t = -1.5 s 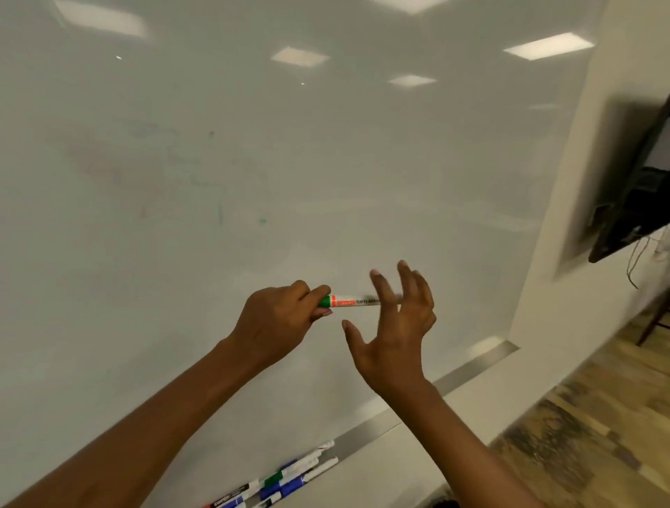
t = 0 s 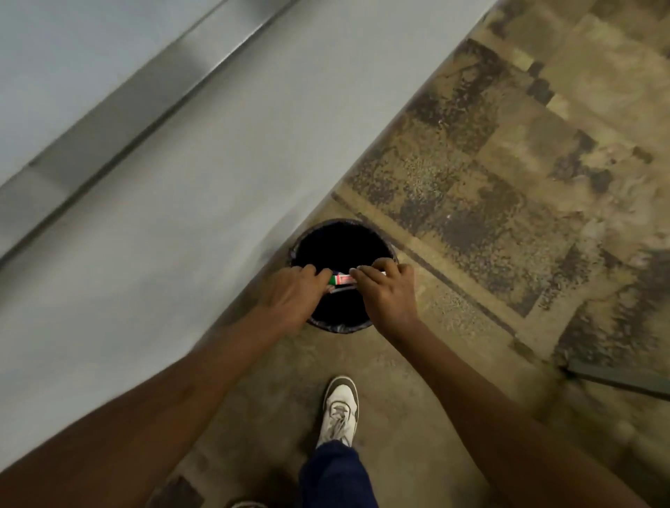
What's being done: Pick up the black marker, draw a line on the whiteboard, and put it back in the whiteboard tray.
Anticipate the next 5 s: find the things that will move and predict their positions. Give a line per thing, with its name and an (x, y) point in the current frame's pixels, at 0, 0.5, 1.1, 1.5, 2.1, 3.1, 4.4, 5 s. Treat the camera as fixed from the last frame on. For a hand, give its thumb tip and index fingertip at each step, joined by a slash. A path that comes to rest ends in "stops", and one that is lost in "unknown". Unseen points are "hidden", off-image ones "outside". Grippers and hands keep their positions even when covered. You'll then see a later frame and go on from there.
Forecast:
left hand: (330, 282)/(325, 268) (323, 277)/(326, 267) (328, 283)/(320, 245) (253, 274)/(224, 225) outside unknown
right hand: (355, 282)/(354, 269) (360, 287)/(356, 271) (341, 273)/(347, 255) (274, 279)/(285, 236) outside outside unknown

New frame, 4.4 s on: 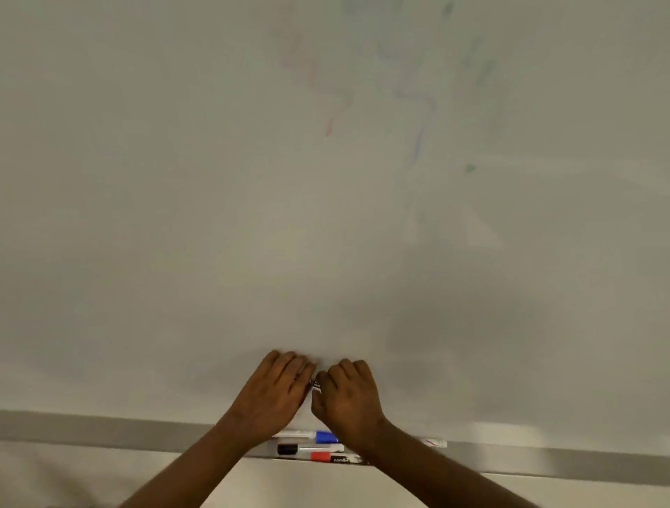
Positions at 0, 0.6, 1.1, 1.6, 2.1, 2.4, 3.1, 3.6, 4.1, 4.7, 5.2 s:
orange-capped marker with black label: (316, 384) (316, 243) (347, 151) (359, 141) (424, 117) (416, 99) (416, 158) (436, 239) (442, 269) (423, 225) (454, 208)
left hand: (308, 382)/(310, 362) (286, 228)/(294, 221) (311, 126)/(312, 122) (328, 114)/(326, 101) (322, 87)/(295, 8) (265, 59)/(292, 1) (246, 47)/(285, 32) (310, 107)/(317, 64) (318, 135)/(316, 120) (344, 199)/(340, 176) (364, 173)/(364, 163)
right hand: (320, 386)/(324, 386) (319, 242)/(331, 221) (322, 118)/(332, 147) (333, 96)/(350, 128) (414, 47)/(392, 66) (384, 46)/(391, 28) (391, 109)/(394, 132) (422, 203)/(419, 219) (413, 237)/(406, 261) (378, 185)/(365, 205) (416, 133)/(403, 190)

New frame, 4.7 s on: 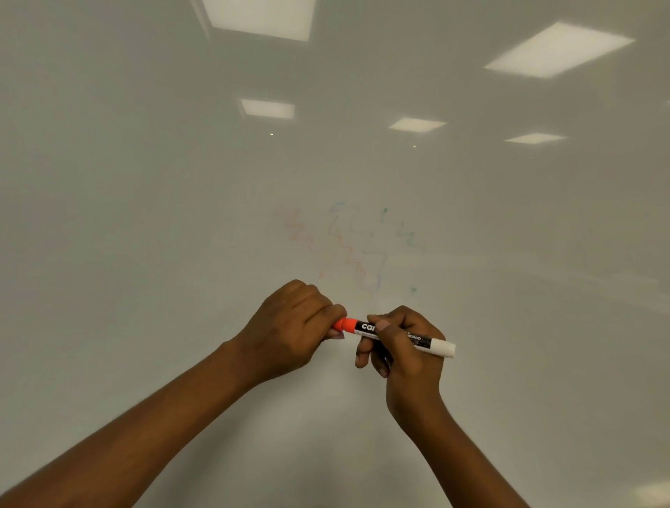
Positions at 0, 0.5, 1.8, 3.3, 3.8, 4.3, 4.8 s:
orange-capped marker with black label: (394, 335) (414, 324) (640, 464) outside hidden hidden hidden
left hand: (348, 326)/(341, 311) (367, 313)/(363, 306) (612, 450)/(597, 432) outside outside outside outside
right hand: (377, 320)/(369, 331) (397, 296)/(393, 322) (648, 465)/(641, 447) outside outside outside outside

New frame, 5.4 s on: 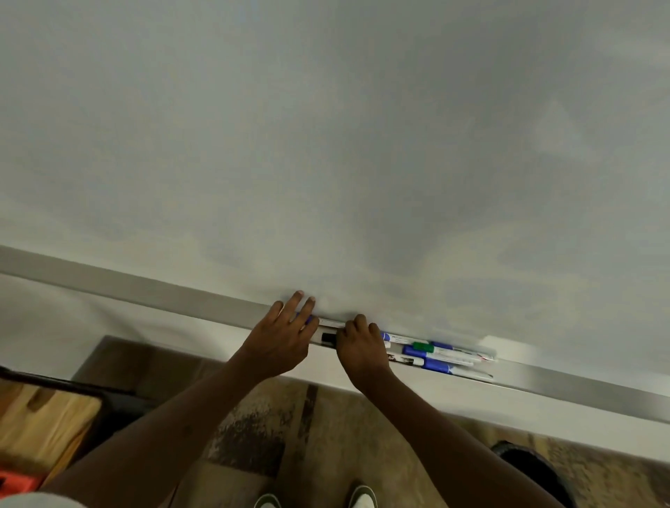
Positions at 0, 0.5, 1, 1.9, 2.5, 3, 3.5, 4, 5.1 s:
black marker: (335, 339) (354, 284) (427, 68) hidden hidden hidden hidden hidden hidden
left hand: (305, 335)/(308, 316) (325, 353)/(330, 314) (390, 81)/(362, 65) unknown
right hand: (354, 360)/(354, 349) (339, 362)/(341, 337) (477, 120)/outside unknown

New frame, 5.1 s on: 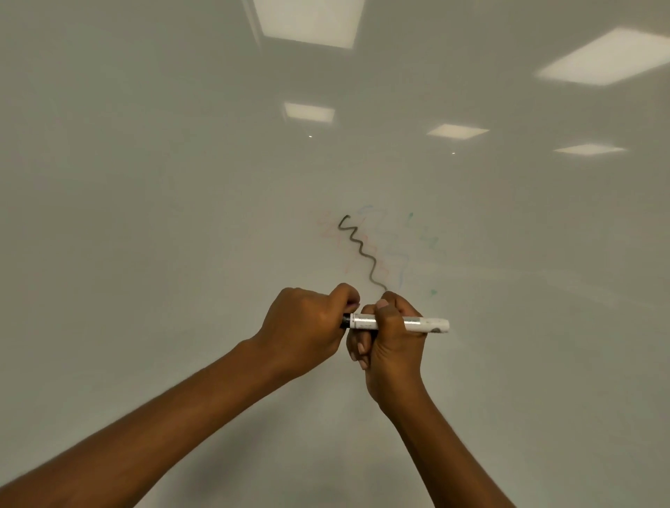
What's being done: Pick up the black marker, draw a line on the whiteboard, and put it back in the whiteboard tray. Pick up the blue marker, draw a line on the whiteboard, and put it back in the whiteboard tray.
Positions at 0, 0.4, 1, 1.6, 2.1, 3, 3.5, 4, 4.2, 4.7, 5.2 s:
black marker: (389, 324) (302, 360) (221, 451) outside outside outside stops
blue marker: hidden hidden outside outside outside outside (288, 503) (301, 419) (342, 366) (382, 340) (494, 321)
left hand: (351, 316)/(348, 303) (280, 342)/(270, 349) (201, 440)/(181, 421) outside outside outside outside (284, 409)/(276, 419) (333, 368)/(326, 362) (375, 343)/(365, 352) (379, 345)/(305, 333)
right hand: (372, 302)/(371, 326) (325, 340)/(336, 318) (226, 454)/(224, 443) outside outside outside outside (316, 408)/(343, 379) (325, 398)/(328, 363) (369, 320)/(382, 340) (469, 296)/(479, 321)

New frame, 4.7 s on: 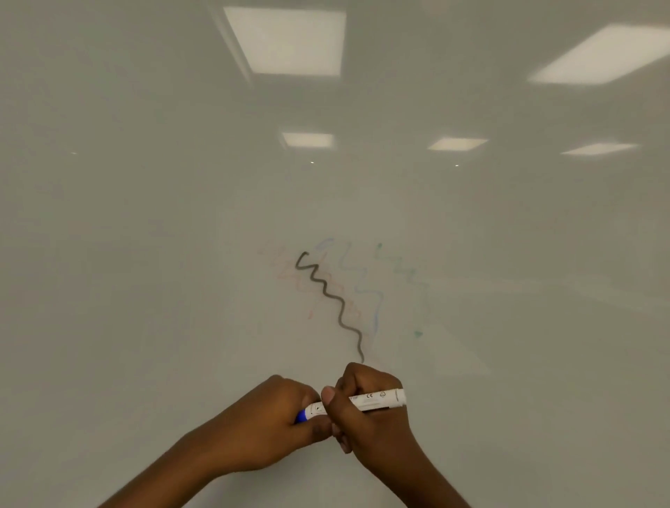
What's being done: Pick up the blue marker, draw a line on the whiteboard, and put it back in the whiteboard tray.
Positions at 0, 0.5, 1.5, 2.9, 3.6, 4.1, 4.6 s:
blue marker: (348, 405) (477, 387) (415, 312) (354, 455) outside outside outside
left hand: (341, 409)/(326, 425) (327, 427)/(245, 407) (293, 319)/(294, 292) (302, 485)/(307, 459) outside outside outside
right hand: (322, 386)/(340, 413) (437, 358)/(452, 394) (399, 290)/(399, 306) (326, 438)/(325, 465) outside/(269, 493) outside outside

